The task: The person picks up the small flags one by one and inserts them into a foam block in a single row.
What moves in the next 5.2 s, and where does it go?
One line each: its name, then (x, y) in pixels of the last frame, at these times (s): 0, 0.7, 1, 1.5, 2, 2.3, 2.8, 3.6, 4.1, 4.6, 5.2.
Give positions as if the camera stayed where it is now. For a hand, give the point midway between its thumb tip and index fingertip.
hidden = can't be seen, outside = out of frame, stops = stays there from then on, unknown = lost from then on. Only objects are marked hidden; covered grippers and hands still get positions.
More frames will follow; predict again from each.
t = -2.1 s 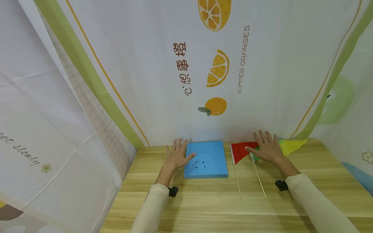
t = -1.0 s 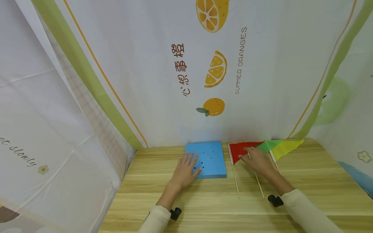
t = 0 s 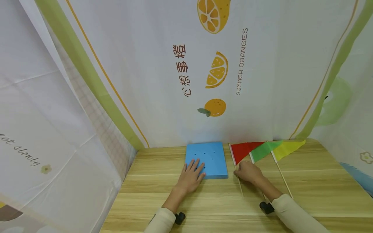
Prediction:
red pennant flag on a stick: (238, 152) (240, 152) (240, 151) (237, 144) (233, 135) (230, 125) (225, 115) (216, 111) (207, 108) (200, 110) (196, 112)
right hand: (237, 175) (239, 176) (239, 175) (235, 168) (233, 162) (229, 157) (222, 150) (212, 142) (203, 137) (196, 137) (192, 137)

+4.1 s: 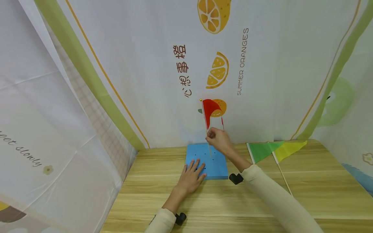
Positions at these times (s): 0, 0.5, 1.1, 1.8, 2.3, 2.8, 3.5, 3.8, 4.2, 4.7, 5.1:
red pennant flag on a stick: (207, 108) (201, 110) (196, 113) (195, 116) (194, 119) (194, 119) (192, 118) stops
right hand: (204, 138) (196, 137) (192, 138) (189, 139) (189, 142) (189, 142) (189, 143) (188, 143) (189, 144) (190, 145) (201, 146)

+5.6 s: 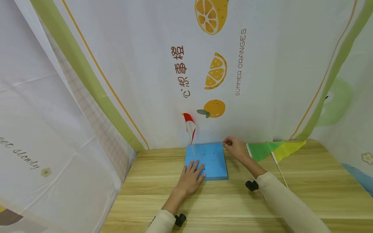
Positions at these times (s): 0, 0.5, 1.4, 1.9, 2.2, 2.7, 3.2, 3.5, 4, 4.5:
green pennant flag on a stick: (257, 151) (257, 151) (257, 151) (255, 152) (254, 152) (256, 151) (255, 148) (254, 142) (251, 129) (249, 121)
right hand: (220, 145) (241, 146) (255, 168) (256, 173) (257, 174) (255, 174) (253, 170) (253, 165) (249, 157) (245, 150)

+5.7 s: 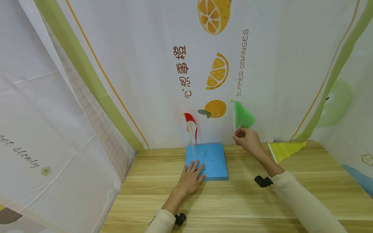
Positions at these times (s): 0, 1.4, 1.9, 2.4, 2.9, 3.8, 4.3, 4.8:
green pennant flag on a stick: (241, 114) (218, 108) (210, 111) (206, 115) (206, 118) (205, 120) stops
right hand: (232, 137) (211, 129) (203, 130) (200, 135) (200, 138) (202, 139) (220, 137) (242, 136)

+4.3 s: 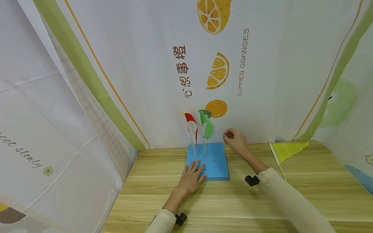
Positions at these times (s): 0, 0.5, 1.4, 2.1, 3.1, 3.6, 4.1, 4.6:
yellow pennant flag on a stick: (282, 151) (282, 151) (282, 151) (281, 150) (282, 149) (278, 142) (276, 129) (275, 122)
right hand: (221, 137) (243, 137) (274, 154) (281, 172) (281, 170) (277, 162) (271, 155) (265, 148)

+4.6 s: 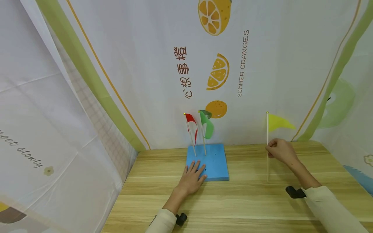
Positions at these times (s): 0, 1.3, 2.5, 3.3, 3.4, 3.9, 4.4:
yellow pennant flag on a stick: (274, 122) (255, 110) (235, 107) (223, 110) (222, 111) (218, 115) (217, 115)
right hand: (265, 148) (246, 135) (227, 129) (215, 131) (213, 131) (211, 135) (211, 136)

